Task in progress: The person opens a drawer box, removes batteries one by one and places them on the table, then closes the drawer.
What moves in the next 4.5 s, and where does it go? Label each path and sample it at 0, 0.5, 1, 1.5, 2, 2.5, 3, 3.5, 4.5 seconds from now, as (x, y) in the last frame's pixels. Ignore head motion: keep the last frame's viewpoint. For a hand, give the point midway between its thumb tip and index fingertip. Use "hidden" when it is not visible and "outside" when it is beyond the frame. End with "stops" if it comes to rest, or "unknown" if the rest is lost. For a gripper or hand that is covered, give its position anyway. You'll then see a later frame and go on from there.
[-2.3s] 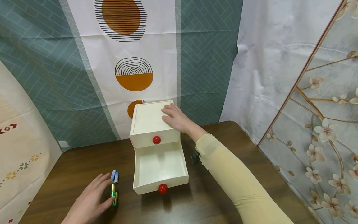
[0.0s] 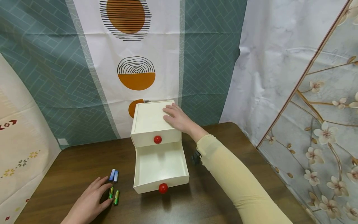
left hand: (111, 194) (111, 193) (111, 193) (110, 186) (112, 179) (118, 177) (124, 178) (133, 179) (150, 190)

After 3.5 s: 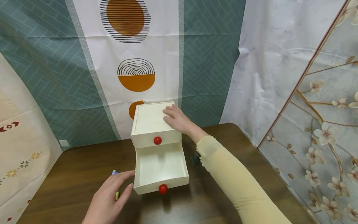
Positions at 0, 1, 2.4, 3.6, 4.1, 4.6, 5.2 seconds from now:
white drawer with red knob: (161, 169) (161, 169) (161, 169) (161, 169) (161, 167) (160, 162) (160, 155)
left hand: (132, 179) (149, 190) (163, 196) (165, 193) (164, 188) (163, 178) (162, 166)

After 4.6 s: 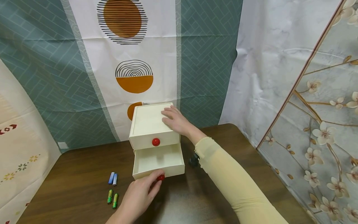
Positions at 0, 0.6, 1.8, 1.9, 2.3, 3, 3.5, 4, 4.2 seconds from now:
white drawer with red knob: (158, 163) (158, 157) (159, 152) stops
left hand: (161, 180) (160, 167) (160, 157) (159, 157) (159, 156) (158, 155) (159, 157) (160, 165) (160, 166)

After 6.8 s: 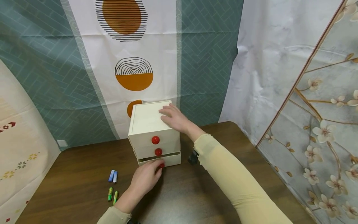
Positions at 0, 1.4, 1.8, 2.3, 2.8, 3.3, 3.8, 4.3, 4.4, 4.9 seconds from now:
white drawer with red knob: (160, 161) (160, 167) (160, 167) (161, 169) (161, 172) (161, 174) (161, 176) stops
left hand: (161, 166) (163, 181) (163, 181) (164, 185) (165, 192) (165, 196) (165, 199) (166, 201) stops

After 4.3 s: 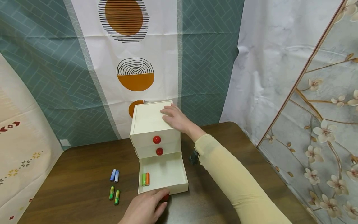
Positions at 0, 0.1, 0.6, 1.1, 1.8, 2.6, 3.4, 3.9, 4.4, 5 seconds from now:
left hand: (167, 200) (167, 200) (167, 201) (168, 203) (168, 206) (166, 202) (156, 187) (152, 181) (150, 178) (149, 179)

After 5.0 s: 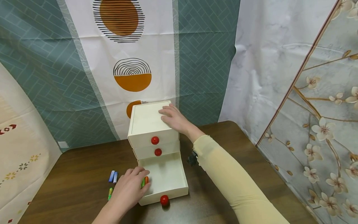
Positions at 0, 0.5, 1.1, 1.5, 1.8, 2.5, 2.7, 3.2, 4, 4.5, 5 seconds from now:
orange battery: (147, 180) (147, 180) (147, 181) (147, 182) (146, 182) (146, 183) (147, 182) (148, 180) (145, 177) (140, 180) (131, 184)
left hand: (147, 180) (147, 183) (146, 184) (145, 184) (145, 185) (145, 185) (145, 185) (147, 183) (144, 178) (139, 180) (131, 184)

